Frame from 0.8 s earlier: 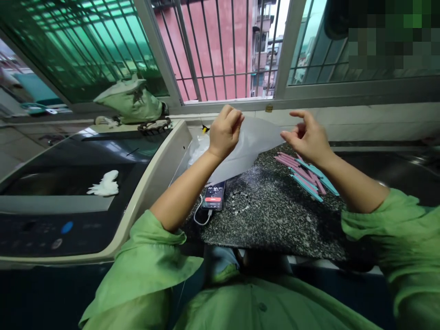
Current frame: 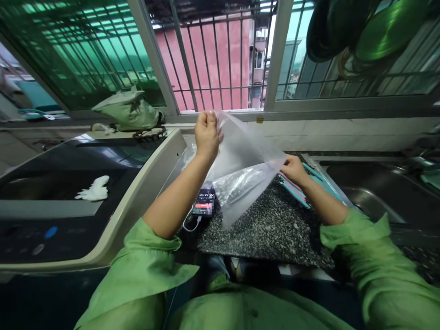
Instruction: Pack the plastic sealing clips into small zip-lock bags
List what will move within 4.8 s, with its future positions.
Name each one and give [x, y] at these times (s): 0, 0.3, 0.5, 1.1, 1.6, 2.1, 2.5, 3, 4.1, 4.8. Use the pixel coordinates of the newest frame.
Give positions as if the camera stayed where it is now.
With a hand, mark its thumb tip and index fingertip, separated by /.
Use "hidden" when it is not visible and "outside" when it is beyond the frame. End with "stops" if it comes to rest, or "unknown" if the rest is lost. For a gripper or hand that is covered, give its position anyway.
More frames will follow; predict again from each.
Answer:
clear zip-lock bag: [244, 165] [280, 173] [295, 174] [283, 166] [272, 175] [263, 199] [256, 194] [256, 214] [255, 212] [256, 218]
left hand: [210, 107]/[217, 116] [219, 130]/[222, 141] [226, 164]/[225, 167] [222, 171]/[223, 170] [251, 164]/[252, 159] [244, 188]/[241, 191] [245, 190]/[242, 193] [242, 189]/[242, 195] [240, 186]/[240, 187] [245, 194]/[243, 197]
right hand: [268, 164]/[270, 164] [307, 151]/[304, 148] [323, 142]/[316, 142] [298, 135]/[292, 136] [274, 145]/[275, 150] [275, 159]/[268, 165] [274, 190]/[271, 192] [272, 188]/[271, 194] [270, 189]/[269, 197] [252, 192]/[250, 198]

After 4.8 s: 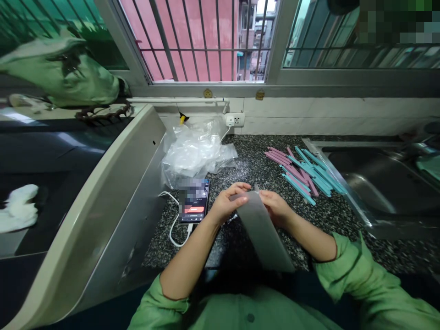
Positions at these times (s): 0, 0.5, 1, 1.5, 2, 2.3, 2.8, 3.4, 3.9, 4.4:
clear zip-lock bag: [263, 229] [254, 226] [251, 210] [253, 231] [253, 232] [263, 208] [262, 205] [254, 214] [244, 209] [236, 197]
left hand: [248, 199]/[245, 200] [241, 193]/[237, 192] [241, 190]/[237, 183] [253, 201]/[254, 202] [258, 207]/[251, 217] [261, 213]/[250, 226] [260, 212]/[253, 226] [251, 198]/[243, 212] [242, 192]/[240, 202] [232, 184]/[234, 188]
right hand: [256, 195]/[252, 200] [258, 198]/[252, 199] [258, 235]/[268, 242] [264, 201]/[266, 201] [252, 199]/[254, 198] [259, 178]/[265, 182] [260, 173]/[268, 178] [250, 182]/[258, 186] [246, 181]/[247, 181] [246, 192]/[250, 196]

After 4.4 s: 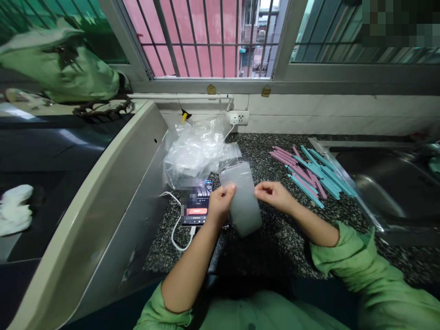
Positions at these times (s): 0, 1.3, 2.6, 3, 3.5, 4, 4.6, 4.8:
clear zip-lock bag: [241, 199] [250, 226] [247, 231] [247, 231] [246, 234] [242, 240] [243, 225] [243, 225]
light blue sealing clip: hidden hidden hidden [276, 175] [258, 191] [249, 201] [246, 191] [247, 192]
left hand: [237, 186]/[239, 189] [251, 198]/[250, 204] [249, 200]/[247, 209] [248, 199]/[246, 210] [247, 199]/[247, 212] [251, 205]/[246, 214] [242, 190]/[241, 196] [242, 190]/[240, 196]
right hand: [253, 194]/[256, 197] [298, 174]/[301, 176] [307, 166]/[310, 168] [282, 180]/[283, 181] [272, 197]/[267, 196] [265, 205]/[263, 205] [268, 190]/[261, 190] [261, 197]/[260, 188]

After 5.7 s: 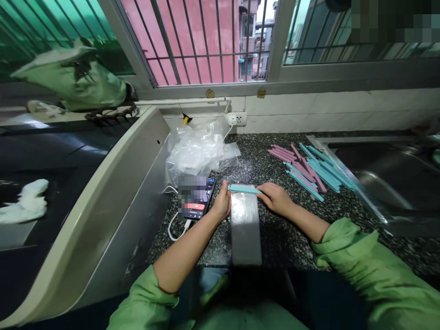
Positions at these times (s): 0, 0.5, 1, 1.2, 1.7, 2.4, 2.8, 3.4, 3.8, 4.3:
light blue sealing clip: [244, 190] [245, 188] [244, 187] [245, 187] [244, 186] [245, 185] [247, 184] [252, 183] [258, 182] [264, 181]
left hand: [227, 177]/[240, 181] [228, 179]/[238, 182] [228, 180]/[234, 188] [228, 179]/[233, 187] [227, 179]/[233, 187] [226, 180]/[232, 187] [226, 180]/[233, 185] [225, 181]/[232, 185] [224, 182]/[230, 186] [223, 181]/[228, 186]
right hand: [257, 193]/[255, 192] [258, 190]/[255, 191] [258, 189]/[254, 189] [258, 189]/[254, 189] [258, 189]/[253, 188] [258, 187]/[255, 186] [260, 186]/[256, 184] [264, 183]/[262, 182] [268, 180]/[267, 180] [272, 176]/[271, 176]

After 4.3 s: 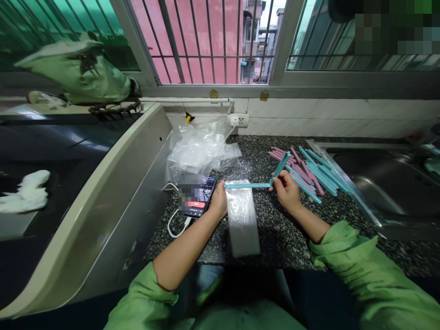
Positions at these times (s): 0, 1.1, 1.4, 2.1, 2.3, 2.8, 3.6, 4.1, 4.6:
right hand: [273, 177]/[272, 177] [281, 173]/[278, 174] [283, 173]/[279, 174] [281, 174]/[278, 177] [281, 174]/[277, 177] [270, 182]/[270, 179] [266, 183]/[267, 181] [263, 187]/[264, 184] [265, 187]/[270, 185]

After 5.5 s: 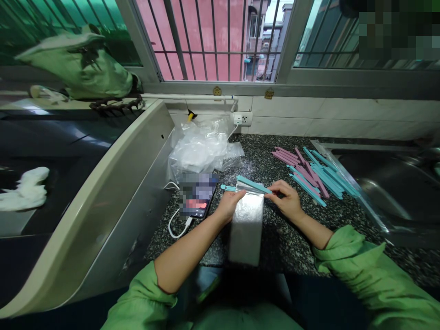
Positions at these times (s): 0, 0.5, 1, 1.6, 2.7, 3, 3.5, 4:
clear zip-lock bag: [247, 224] [246, 224] [245, 225] [253, 222] [252, 224] [255, 211] [262, 200] [252, 226]
light blue sealing clip: [249, 187] [247, 189] [245, 190] [249, 190] [250, 190] [257, 180] [266, 170] [246, 191]
right hand: [265, 193]/[266, 191] [262, 196]/[262, 194] [260, 197]/[262, 197] [265, 194]/[266, 194] [266, 193]/[271, 197] [273, 185]/[276, 189] [281, 178]/[283, 186] [264, 192]/[266, 195]

